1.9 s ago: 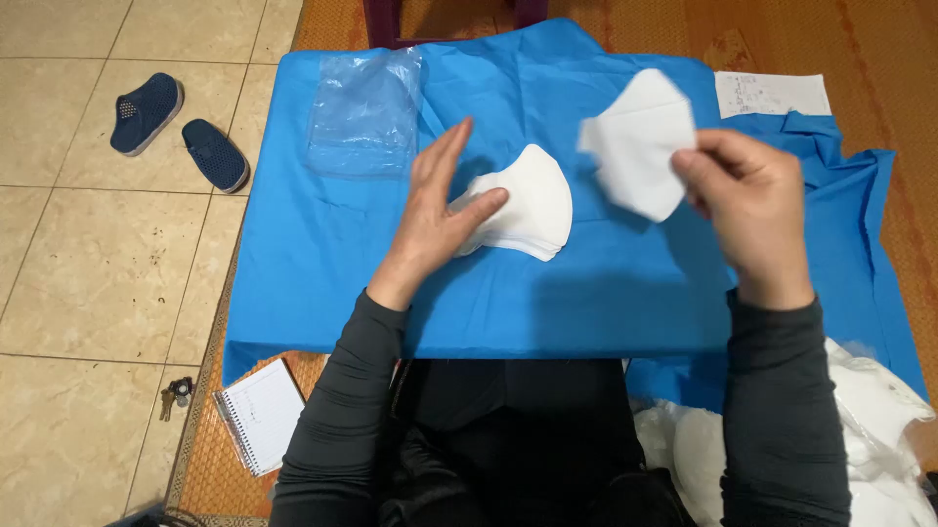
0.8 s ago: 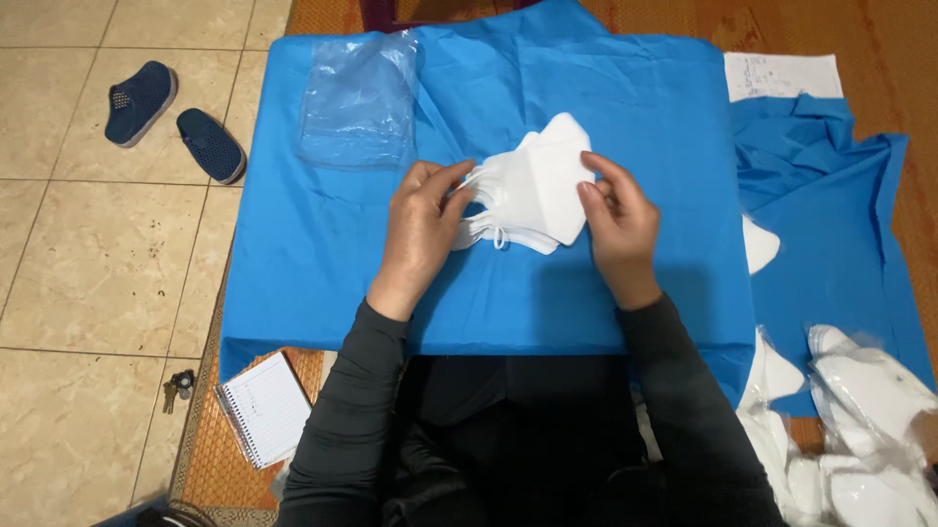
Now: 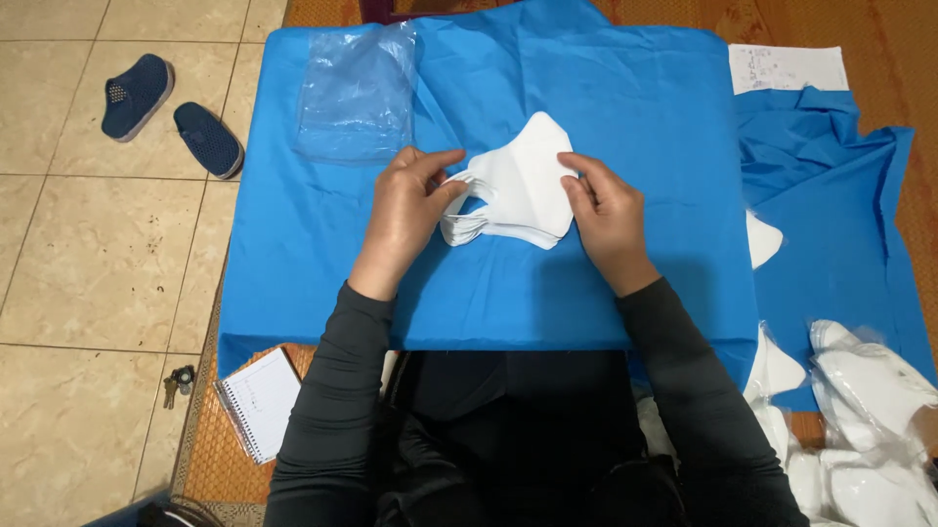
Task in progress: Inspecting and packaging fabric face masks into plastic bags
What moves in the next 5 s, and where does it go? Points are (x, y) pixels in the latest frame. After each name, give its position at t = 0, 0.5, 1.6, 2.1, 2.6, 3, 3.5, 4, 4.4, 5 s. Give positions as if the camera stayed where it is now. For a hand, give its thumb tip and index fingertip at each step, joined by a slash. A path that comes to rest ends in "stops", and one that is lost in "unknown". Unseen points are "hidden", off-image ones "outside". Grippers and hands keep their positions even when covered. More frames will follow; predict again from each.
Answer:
stack of white face masks: (516, 222) (521, 199) (529, 190) (547, 201) (550, 213) (550, 207) (548, 212) (549, 209) (545, 210) (534, 216)
left hand: (464, 186)/(460, 151) (493, 178)/(463, 141) (556, 172)/(510, 157) (539, 237)/(532, 174) (532, 255)/(526, 199) (534, 243)/(530, 186) (541, 247)/(535, 184) (538, 244)/(535, 180) (518, 262)/(512, 148) (473, 258)/(456, 211)
right hand: (569, 177)/(562, 154) (572, 185)/(579, 159) (559, 215)/(587, 170) (561, 235)/(583, 162) (552, 255)/(584, 177) (551, 252)/(575, 173) (551, 253)/(582, 174) (551, 256)/(578, 173) (558, 239)/(569, 198) (557, 234)/(563, 195)

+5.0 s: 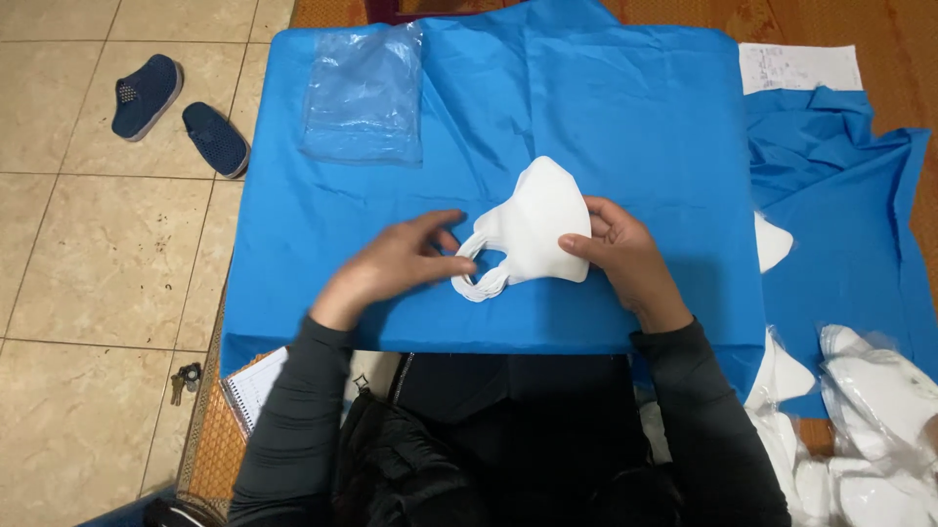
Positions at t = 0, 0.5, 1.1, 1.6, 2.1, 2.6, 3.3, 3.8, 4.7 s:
stack of white face masks: (535, 224) (534, 227) (517, 228) (520, 228) (517, 225) (509, 216) (510, 201) (500, 139) (496, 164)
clear plastic bag: (363, 97) (372, 100) (515, 135) (523, 135) (516, 136) (515, 140) (514, 145) (496, 146) (495, 181)
left hand: (473, 266)/(457, 217) (333, 127)/(333, 124) (488, 183)/(487, 175) (494, 176)/(489, 161) (509, 209)/(498, 180) (503, 185)/(496, 188) (474, 198)/(480, 180) (476, 219)/(454, 156) (435, 212)/(423, 162)
right hand: (559, 242)/(566, 202) (559, 245)/(571, 194) (542, 243)/(535, 204) (544, 234)/(541, 200) (545, 231)/(546, 197) (548, 220)/(527, 183) (560, 198)/(493, 167) (514, 163)/(470, 114) (530, 235)/(496, 195)

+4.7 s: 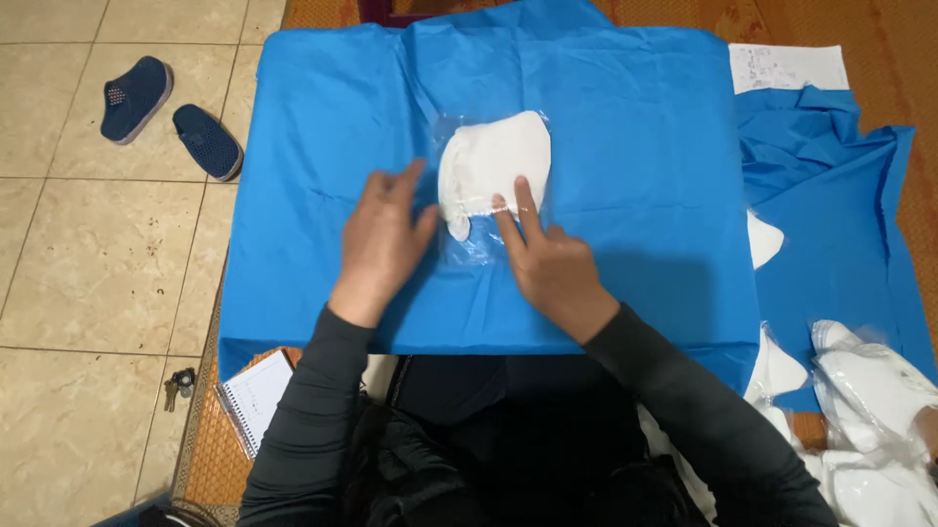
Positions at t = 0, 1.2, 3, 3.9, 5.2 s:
stack of white face masks: (495, 165) (497, 169) (894, 199) (761, 198) (761, 198)
clear plastic bag: (494, 183) (495, 171) (893, 196) (750, 197) hidden
left hand: (434, 214)/(422, 164) (462, 233)/(457, 229) (550, 250)/(547, 206) (502, 270)/(511, 246) (545, 258)/(557, 226)
right hand: (530, 237)/(496, 197) (545, 231)/(545, 229) (828, 253)/(876, 242) (748, 287)/(770, 248) (848, 240)/(863, 179)

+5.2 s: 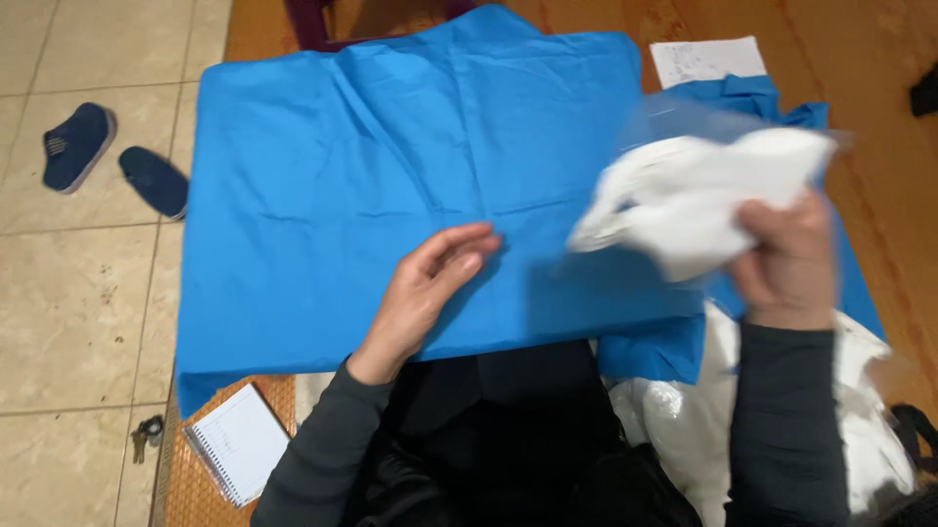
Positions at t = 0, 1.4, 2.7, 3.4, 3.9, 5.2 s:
clear plastic bag: (696, 190) (284, 194) (272, 186) stops
stack of white face masks: (701, 198) (582, 162) (577, 155) stops
white folded face mask: hidden hidden (620, 129) (470, 191) (472, 190) (478, 192)
left hand: (476, 257)/(486, 226) (246, 118)/(192, 90) (426, 208)/(436, 198) (410, 203)/(410, 184) (409, 210)/(410, 198) (413, 212)/(412, 199)
right hand: (739, 208)/(747, 153) (619, 152)/(640, 115) (653, 129)/(651, 126) (511, 186)/(504, 157) (510, 189)/(500, 181) (558, 252)/(548, 246)

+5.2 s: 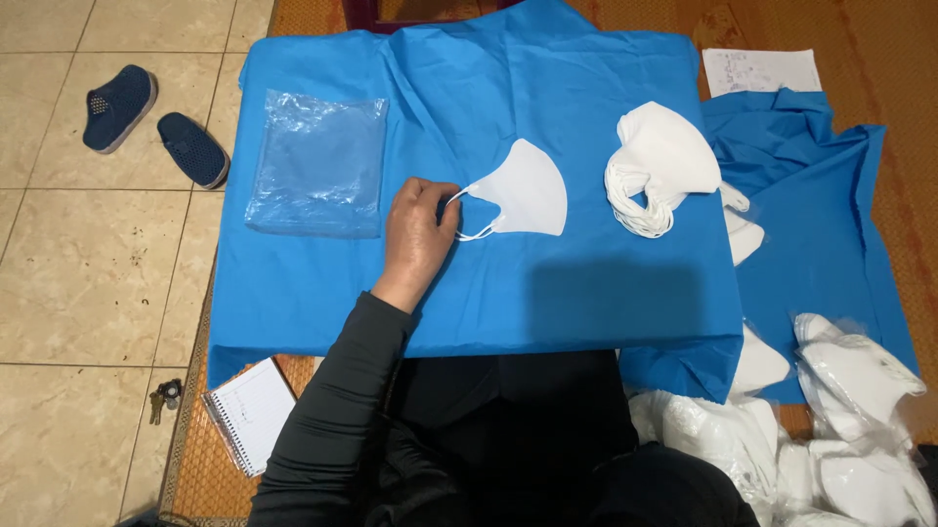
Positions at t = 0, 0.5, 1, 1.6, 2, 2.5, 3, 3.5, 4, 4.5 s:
white folded face mask: hidden hidden hidden (676, 139) (681, 137) (540, 172) (525, 181) (518, 185) stops
left hand: (454, 204)/(455, 191) (456, 200)/(456, 184) (454, 201)/(454, 186) (454, 201)/(454, 186) (461, 198)/(456, 179) (479, 206)/(456, 146) (457, 193)/(457, 167) (453, 202)/(460, 183) (451, 190)/(455, 172) (451, 190)/(458, 174)
right hand: (620, 264)/(609, 256) (692, 170)/(693, 156) (681, 176)/(707, 138) (708, 162)/(715, 122) (725, 143)/(728, 134) (587, 194)/(586, 160) (564, 197)/(565, 168) (556, 203)/(551, 183) (697, 153)/(718, 119) (676, 165)/(719, 122)

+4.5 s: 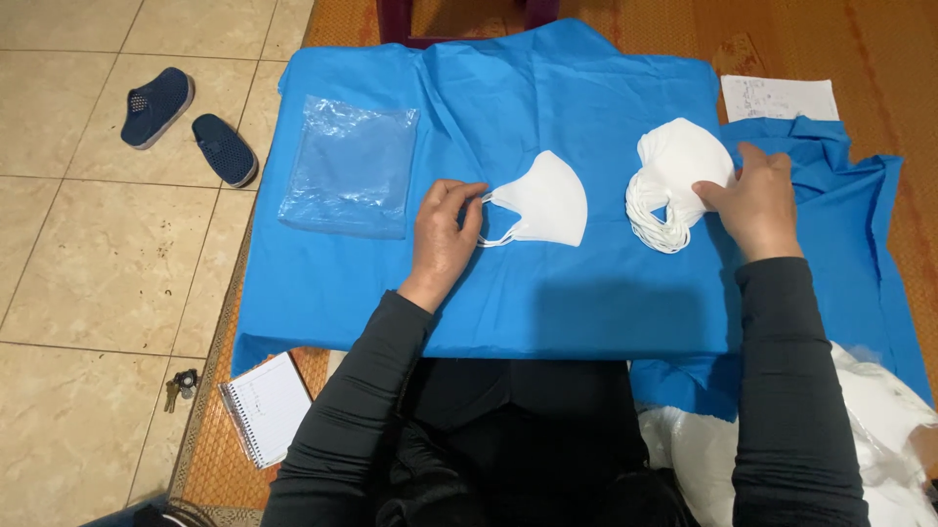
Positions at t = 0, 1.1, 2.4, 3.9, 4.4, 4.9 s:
white folded face mask: hidden (690, 164) (545, 196) stops
right hand: (696, 187)/(740, 147) (728, 166)/(732, 143) (587, 199)/(586, 173) (699, 190)/(724, 167) (699, 191)/(720, 167) (717, 173)/(726, 172)

